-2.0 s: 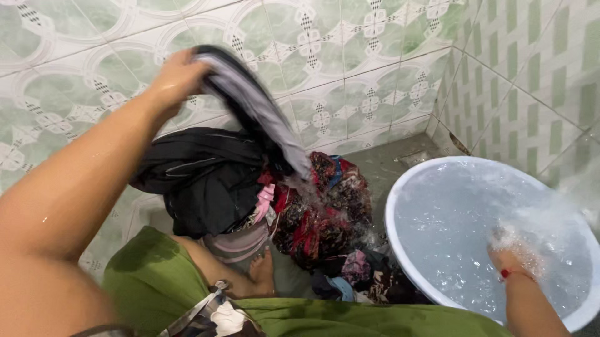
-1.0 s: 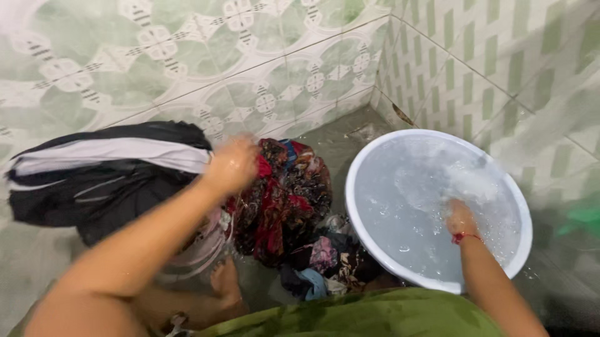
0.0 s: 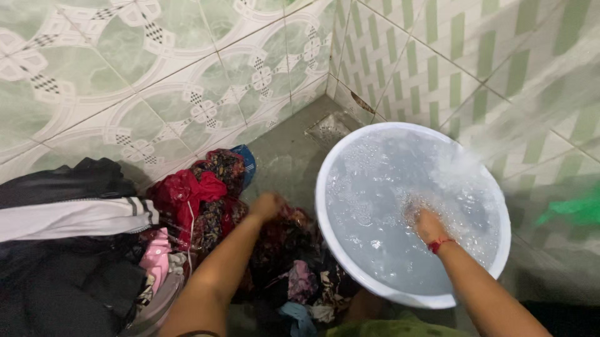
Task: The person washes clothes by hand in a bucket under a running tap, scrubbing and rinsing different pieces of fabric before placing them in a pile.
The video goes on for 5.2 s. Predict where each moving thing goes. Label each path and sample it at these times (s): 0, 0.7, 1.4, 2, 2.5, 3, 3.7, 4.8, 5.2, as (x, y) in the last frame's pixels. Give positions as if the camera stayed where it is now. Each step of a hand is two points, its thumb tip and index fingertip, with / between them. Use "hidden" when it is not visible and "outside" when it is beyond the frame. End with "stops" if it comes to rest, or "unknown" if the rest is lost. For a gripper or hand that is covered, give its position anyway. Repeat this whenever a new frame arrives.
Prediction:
blue shirt with pink trim: (245, 162) (245, 162) (245, 162) (245, 162) (253, 160) (392, 182) (389, 198) (392, 233) (400, 213)
dark floral patterned garment: (262, 229) (256, 231) (247, 220) (251, 232) (378, 253) stops
left hand: (288, 210)/(284, 198) (263, 207)/(255, 202) (264, 201)/(255, 189) (261, 231)/(255, 226) (239, 127)/(236, 121) (415, 161)/(400, 122) (387, 202)/(377, 193) (396, 217)/(396, 208) (401, 190)/(397, 176)
right hand: (410, 214)/(410, 208) (409, 219)/(407, 201) (410, 214)/(412, 204) (406, 216)/(404, 196) (408, 208)/(411, 191) (455, 195)/(456, 188) (398, 236)/(392, 229) (413, 210)/(413, 200) (448, 195)/(451, 183)

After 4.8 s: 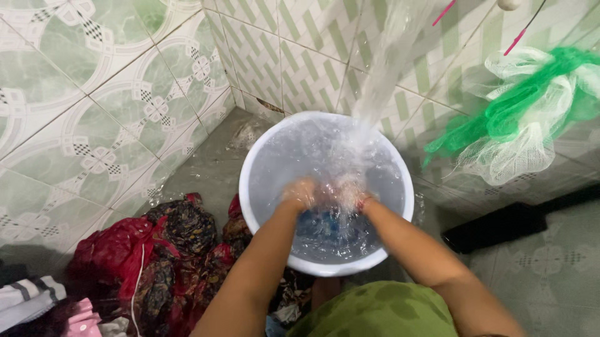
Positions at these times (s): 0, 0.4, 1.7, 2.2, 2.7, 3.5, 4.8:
blue shirt with pink trim: (323, 217) (324, 197) (318, 213) (314, 186) (316, 105) (309, 181) (315, 185)
left hand: (313, 203)/(313, 195) (311, 178)/(307, 165) (306, 199)/(304, 190) (296, 168)/(293, 160) unknown
right hand: (329, 191)/(328, 183) (347, 169)/(346, 158) (325, 209)/(319, 186) (355, 151)/(344, 139) (398, 36)/outside (324, 202)/(318, 184) (339, 171)/(335, 156)

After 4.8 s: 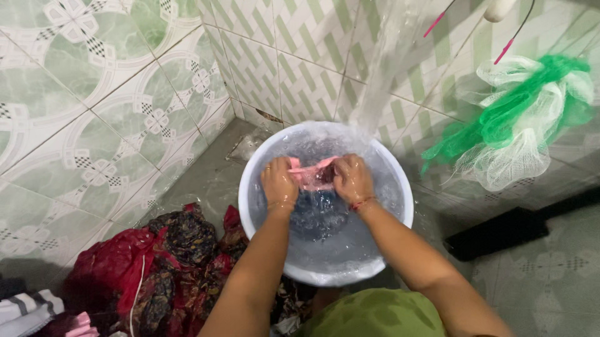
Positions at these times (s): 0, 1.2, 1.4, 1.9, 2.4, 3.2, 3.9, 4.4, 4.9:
blue shirt with pink trim: (315, 192) (293, 210) (247, 194) (129, 232) outside outside stops
dark red garment: (101, 267) (101, 267) (101, 267) (101, 267) (101, 267) (101, 267) (101, 267) (101, 267) (103, 246)
bright red garment with white drawstring: (136, 267) (136, 267) (136, 267) (136, 267) (136, 267) (136, 267) (136, 267) (136, 267) (143, 238)
left hand: (291, 174)/(292, 168) (278, 191)/(287, 181) (199, 158)/(201, 164) (72, 312)/(80, 271) outside outside (150, 280)/(151, 266) (171, 251)/(149, 242) (156, 245)/(129, 238)
right hand: (339, 178)/(335, 163) (285, 195)/(282, 155) (257, 240)/(256, 177) (112, 188)/(93, 174) outside outside (315, 220)/(305, 201) (322, 233)/(309, 217) (339, 217)/(340, 205)

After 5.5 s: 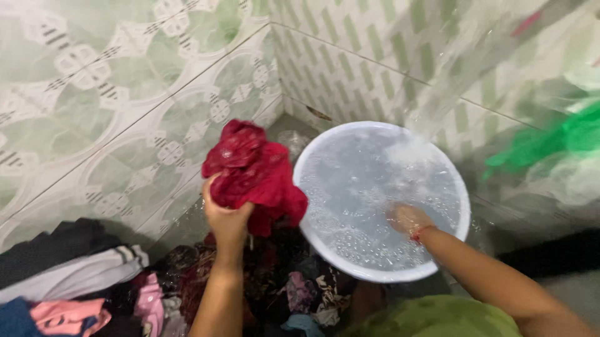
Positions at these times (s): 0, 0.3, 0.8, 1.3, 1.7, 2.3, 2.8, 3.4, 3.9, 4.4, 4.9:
dark red garment: (239, 159) (366, 162) (376, 167) (387, 193) (386, 197) (415, 160) (432, 173) (390, 195) (387, 169) (380, 195) (387, 177)
bright red garment with white drawstring: (274, 192) (381, 206) (379, 229) (386, 223) (393, 235) (401, 231) (401, 231) (390, 238) (389, 227) (375, 234) (383, 230)
left hand: (251, 195)/(222, 175) (360, 208)/(339, 154) (370, 218)/(374, 190) (378, 206)/(373, 201) (374, 204)/(374, 182) (398, 185)/(387, 164) (370, 173)/(370, 162) (376, 200)/(380, 186) (367, 179)/(368, 153) (366, 204)/(374, 194) (366, 166)/(360, 155)
right hand: (387, 218)/(389, 213) (400, 199)/(403, 174) (380, 208)/(385, 184) (395, 202)/(400, 179) (385, 205)/(387, 188) (450, 129)/(449, 133) (466, 136)/(481, 124) (383, 207)/(382, 186) (405, 190)/(409, 162) (388, 207)/(377, 189) (408, 187)/(409, 172)

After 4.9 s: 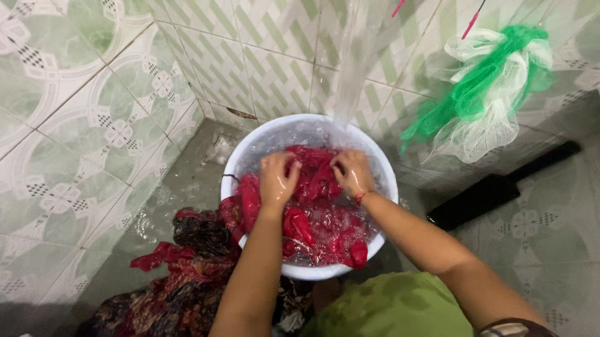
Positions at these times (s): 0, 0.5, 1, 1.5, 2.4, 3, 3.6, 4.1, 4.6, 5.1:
dark red garment: (312, 168) (321, 189) (326, 161) (322, 195) (308, 181) (321, 169) (300, 103) (299, 193) (295, 164) (292, 137)
bright red garment with white drawstring: (314, 225) (311, 224) (299, 212) (300, 218) (314, 222) (318, 228) stops
left hand: (290, 162)/(281, 153) (311, 196)/(308, 187) (271, 154)/(248, 150) (314, 188)/(303, 177) (306, 187)/(294, 165) (303, 183)/(303, 172) (297, 75)/(300, 63) (296, 203)/(292, 195) (296, 140)/(302, 132) (246, 140)/(260, 140)
right hand: (339, 171)/(335, 156) (331, 187)/(314, 174) (336, 173)/(338, 147) (313, 195)/(311, 169) (321, 181)/(325, 172) (322, 169)/(319, 165) (327, 151)/(329, 121) (311, 210)/(304, 189) (290, 198)/(297, 152) (301, 123)/(293, 113)

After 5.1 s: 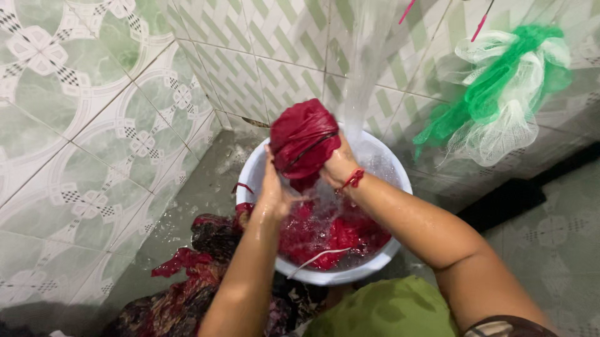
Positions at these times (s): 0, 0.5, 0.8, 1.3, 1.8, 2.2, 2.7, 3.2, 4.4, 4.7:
dark red garment: (304, 140) (301, 150) (301, 154) (293, 181) (138, 267) (25, 307) outside outside outside outside
left hand: (260, 143)/(273, 144) (300, 146)/(294, 135) (309, 149)/(303, 143) (287, 162)/(300, 163) (87, 232)/(132, 219) outside outside outside/(31, 318) outside outside
right hand: (313, 127)/(305, 117) (326, 149)/(298, 152) (306, 139)/(306, 140) (284, 187)/(287, 170) (202, 281)/(166, 229) (178, 241)/(180, 244) (90, 264)/(112, 262) (70, 303)/(73, 295) outside (79, 296)/(1, 291)

